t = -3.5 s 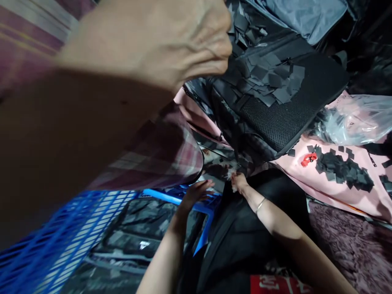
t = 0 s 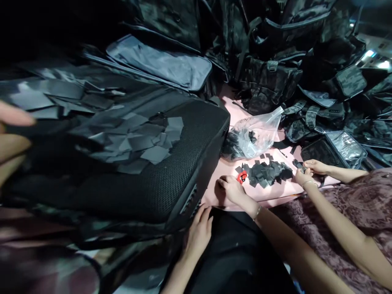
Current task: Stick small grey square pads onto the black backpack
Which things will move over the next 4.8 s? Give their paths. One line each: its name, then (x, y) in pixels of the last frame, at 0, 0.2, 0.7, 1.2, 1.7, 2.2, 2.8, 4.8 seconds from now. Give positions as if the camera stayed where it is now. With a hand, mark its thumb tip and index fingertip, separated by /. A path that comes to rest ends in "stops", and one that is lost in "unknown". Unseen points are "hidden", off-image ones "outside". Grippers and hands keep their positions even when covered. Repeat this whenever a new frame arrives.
small stack of grey square pads: hidden hidden (227, 211) (243, 222) (247, 203) (248, 206) (241, 206) hidden
grey square pad: hidden hidden hidden (226, 213) (229, 212) (223, 217) (221, 224) (214, 256)
left hand: (210, 220)/(213, 210) (195, 239)/(199, 233) (214, 243)/(212, 229) (224, 213)/(221, 219) (232, 214)/(224, 207) (223, 214)/(219, 226) (219, 224)/(219, 214) (209, 266)/(203, 268)

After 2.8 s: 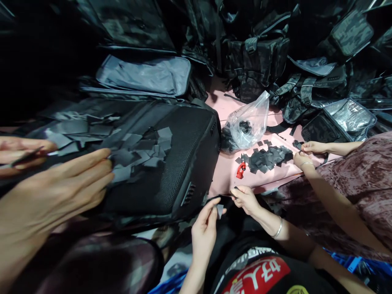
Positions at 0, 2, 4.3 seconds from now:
small stack of grey square pads: (235, 193) hidden (247, 178)
grey square pad: (220, 208) (209, 234) hidden
left hand: (217, 209)/(218, 201) (204, 241)/(204, 242) unknown

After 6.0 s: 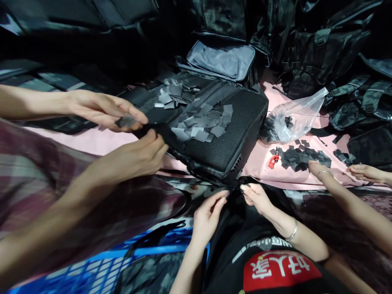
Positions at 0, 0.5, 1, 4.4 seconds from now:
small stack of grey square pads: (244, 189) (250, 190) (257, 191) (285, 154)
left hand: (221, 201)/(224, 193) (235, 202)/(238, 207) (228, 196)/(228, 205) unknown
right hand: (241, 186)/(248, 197) (238, 195)/(247, 203) (259, 195)/(268, 206) (284, 151)/(282, 152)

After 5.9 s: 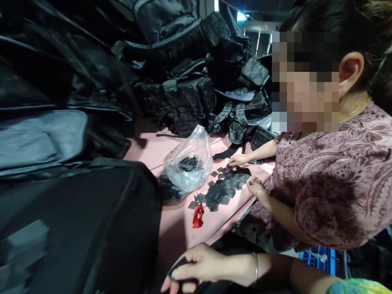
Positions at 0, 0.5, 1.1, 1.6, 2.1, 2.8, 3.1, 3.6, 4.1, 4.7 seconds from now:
small stack of grey square pads: (178, 269) (180, 279) (177, 289) outside (190, 286) (184, 288) (188, 275) hidden hidden hidden
right hand: (172, 282)/(161, 293) (172, 289)/outside (164, 292)/(189, 287) outside outside outside (183, 284)/(199, 285) (202, 205)/(201, 213) (178, 259)/(178, 281) outside

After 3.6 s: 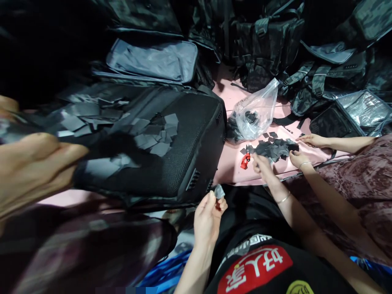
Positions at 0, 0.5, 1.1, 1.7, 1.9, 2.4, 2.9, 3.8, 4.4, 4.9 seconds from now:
small stack of grey square pads: hidden hidden hidden (234, 196) (235, 195) (235, 200) (236, 213) (236, 200) (255, 236) (250, 202)
grey square pad: (219, 192) (215, 197) (199, 210) (217, 202) (218, 200) (221, 208) (220, 225) (221, 209) (235, 244) (226, 207)
left hand: (216, 193)/(218, 197) (218, 200)/(217, 210) (206, 211)/(201, 220) (214, 196)/(215, 210) (216, 201)/(217, 214) (217, 209)/(217, 223) (215, 219)/(217, 233) (218, 201)/(219, 211) (225, 234)/(217, 253) (222, 199)/(221, 214)
right hand: (255, 152)/(251, 157) (231, 177)/(227, 190) (210, 203)/(205, 207) (218, 200)/(218, 198) (220, 200)/(218, 198) (216, 220)/(224, 209) (217, 229)/(230, 230) (221, 206)/(231, 210) (239, 248)/(249, 249) (232, 209)/(237, 210)

